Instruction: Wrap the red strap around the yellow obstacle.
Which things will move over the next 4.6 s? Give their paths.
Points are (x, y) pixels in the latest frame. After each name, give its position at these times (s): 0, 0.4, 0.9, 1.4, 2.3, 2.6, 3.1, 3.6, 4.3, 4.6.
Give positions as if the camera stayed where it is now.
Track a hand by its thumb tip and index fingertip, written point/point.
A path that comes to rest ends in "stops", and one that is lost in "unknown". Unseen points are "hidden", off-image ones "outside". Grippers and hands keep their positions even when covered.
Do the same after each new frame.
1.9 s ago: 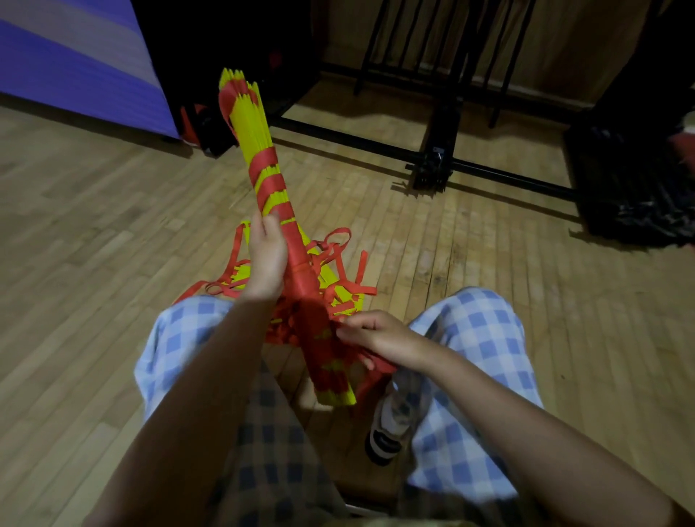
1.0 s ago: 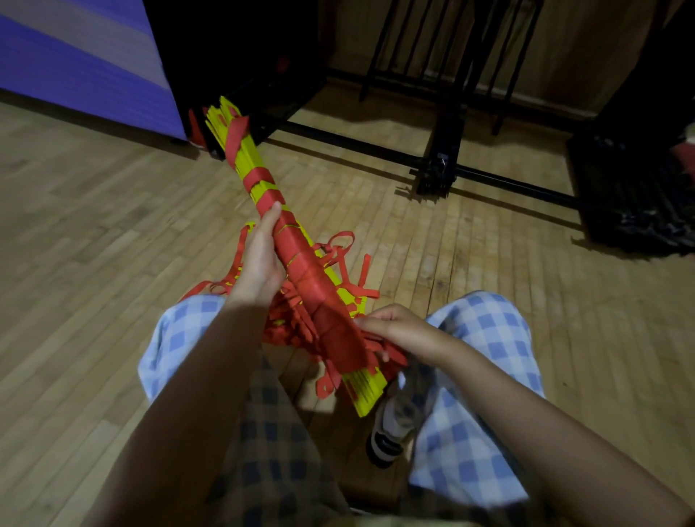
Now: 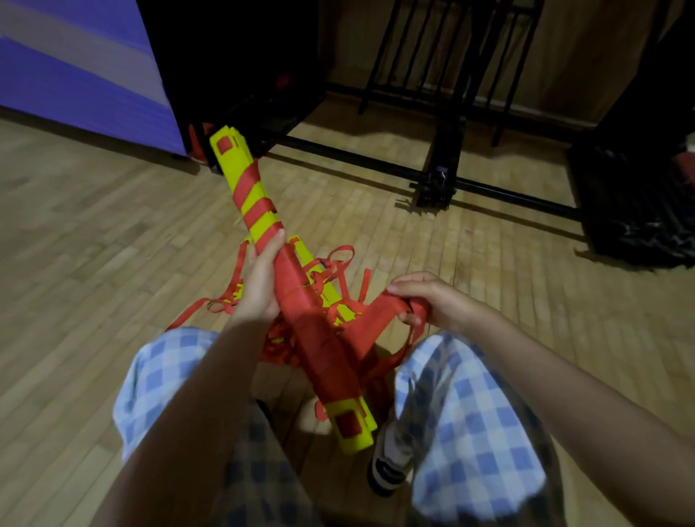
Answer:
bundle of yellow slats: (295, 291) (315, 281) (323, 293) (315, 285) (304, 271) (319, 258) (324, 304) (326, 304) (321, 312) (318, 312)
left hand: (289, 233)/(283, 234) (290, 232)/(313, 240) (295, 226)/(337, 248) (301, 229)/(313, 248) (294, 221)/(292, 233) (318, 243)/(325, 244) (299, 242)/(313, 255) (316, 250)/(308, 252) (306, 239)/(324, 258) (299, 246)/(328, 261)
right hand: (385, 289)/(390, 303) (359, 288)/(366, 300) (360, 286)/(368, 295) (363, 278)/(379, 291) (351, 305)/(351, 314) (360, 301)/(366, 310) (361, 307)/(370, 315) (377, 296)/(391, 299) (370, 291)/(378, 300) (357, 303)/(361, 308)

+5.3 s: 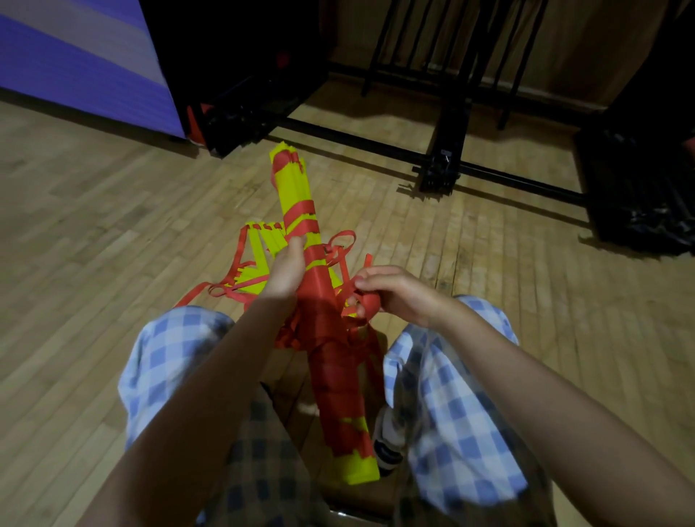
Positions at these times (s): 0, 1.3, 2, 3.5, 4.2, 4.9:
bundle of yellow slats: (320, 310) (291, 295) (317, 309) (307, 321) (313, 323) (304, 300)
red strap: (365, 299) (390, 282) (395, 270) (373, 288) (369, 293) (370, 310)
left hand: (299, 225)/(311, 248) (298, 240)/(295, 241) (322, 252)/(325, 258) (311, 249)/(326, 261) (317, 252)/(334, 266) (302, 260)/(311, 254)
right hand: (353, 286)/(355, 291) (397, 277)/(400, 283) (395, 249)/(404, 258) (356, 263)/(359, 275) (351, 266)/(359, 281) (354, 290)/(354, 297)

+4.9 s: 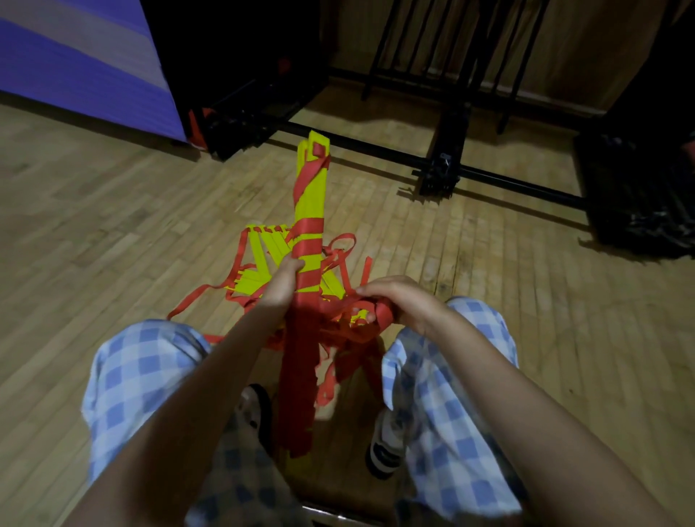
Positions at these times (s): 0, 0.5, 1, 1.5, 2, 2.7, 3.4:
bundle of yellow slats: (304, 302) (310, 333) (301, 318) (294, 310) (316, 334) (325, 322) (320, 316)
red strap: (369, 312) (372, 295) (365, 302) (370, 291) (377, 294) (377, 291) (360, 304)
left hand: (302, 262)/(311, 257) (310, 262)/(325, 280) (299, 259)/(306, 268) (298, 261)/(286, 255) (320, 280)/(324, 280) (316, 261)/(328, 274) (326, 264)/(336, 277)
right hand: (353, 292)/(353, 299) (364, 275)/(368, 285) (352, 287)/(355, 294) (369, 285)/(367, 291) (374, 267)/(375, 281) (368, 264)/(369, 280) (352, 284)/(354, 295)

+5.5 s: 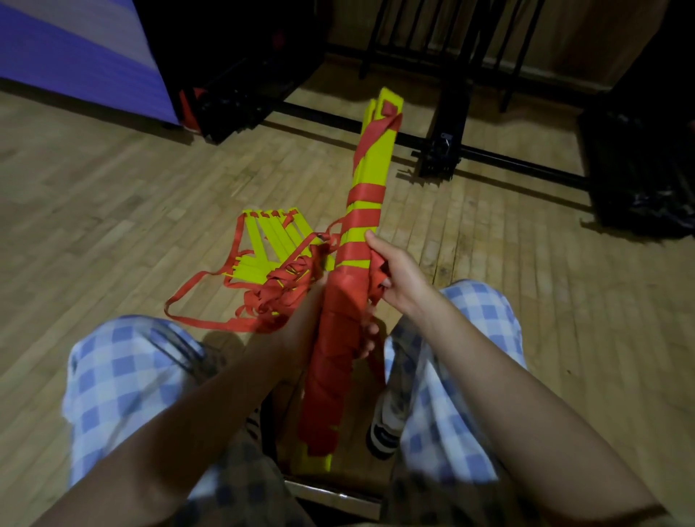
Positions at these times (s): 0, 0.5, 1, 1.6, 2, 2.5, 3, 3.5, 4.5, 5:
bundle of yellow slats: (347, 283) (336, 286) (328, 287) (246, 243) (254, 263) (328, 255) (384, 243) (417, 216) (399, 217) (388, 234)
red strap: (377, 277) (372, 305) (368, 303) (373, 281) (418, 208) (550, 127) (584, 176) (521, 260) (438, 255) (439, 269)
right hand: (363, 235)/(367, 257) (351, 260)/(346, 267) (346, 267)/(340, 259) (385, 302)/(391, 305) (447, 204)/(461, 208) (552, 131)/(590, 141) (616, 165)/(608, 174) (545, 265)/(541, 278) (420, 234)/(426, 243) (426, 238)/(417, 243)

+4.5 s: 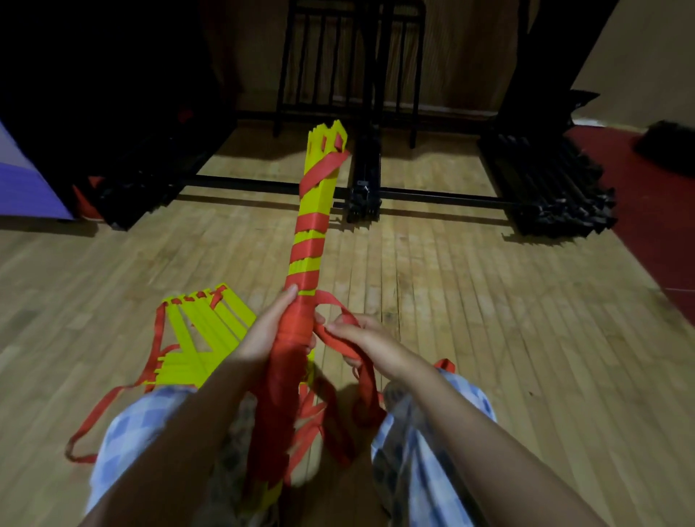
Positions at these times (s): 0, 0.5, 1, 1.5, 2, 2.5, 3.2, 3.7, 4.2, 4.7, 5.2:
bundle of yellow slats: (296, 315) (294, 331) (288, 336) (321, 362) (303, 368) (319, 370) (300, 358) (315, 362) (319, 357) (297, 343) (305, 355)
red strap: (350, 348) (352, 367) (353, 343) (374, 342) (351, 342) (363, 383) (339, 331) (366, 394) (353, 389) (339, 339) (333, 339)
left hand: (298, 284)/(323, 316) (295, 301)/(314, 325) (288, 302)/(308, 321) (318, 313)/(326, 339) (296, 337)/(303, 354) (313, 347)/(322, 357) (278, 319)/(324, 354) unknown
right hand: (327, 326)/(333, 338) (331, 334)/(322, 342) (342, 337)/(347, 343) (361, 320)/(368, 330) (345, 328)/(351, 334) (334, 313)/(347, 335) (341, 321)/(338, 335) (319, 318)/(321, 340) (328, 315)/(326, 329) (327, 339)/(337, 346) (335, 318)/(339, 336)

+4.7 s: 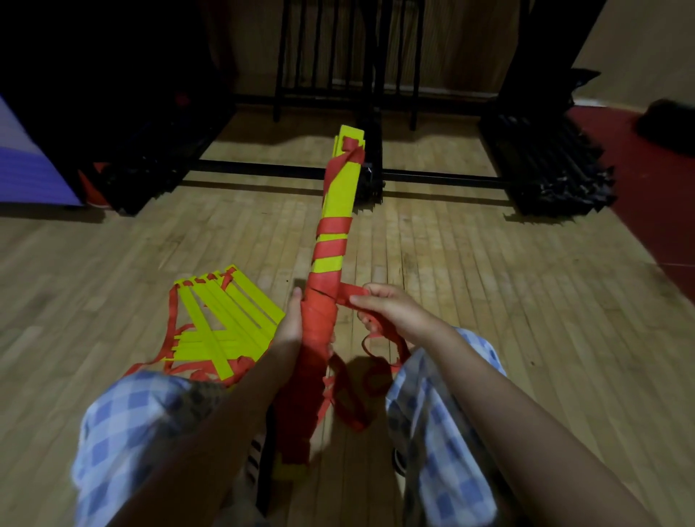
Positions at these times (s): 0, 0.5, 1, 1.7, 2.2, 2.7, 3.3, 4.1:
bundle of yellow slats: (319, 306) (327, 317) (350, 314) (331, 335) (314, 325) (333, 329) (341, 329) (314, 319)
red strap: (361, 299) (353, 302) (395, 341) (388, 338) (369, 316) (383, 342) (380, 342) (378, 296)
left hand: (297, 288)/(331, 322) (310, 292)/(334, 314) (307, 299)/(327, 312) (322, 301)/(351, 345) (304, 293)/(333, 328) (323, 315)/(336, 321) (330, 297)/(369, 334) (308, 293)/(343, 327)
right hand: (349, 299)/(359, 305) (354, 282)/(359, 299) (362, 270)/(361, 288) (344, 284)/(348, 294) (348, 293)/(348, 302) (340, 286)/(357, 301) (352, 276)/(349, 299) (361, 288)/(357, 286)

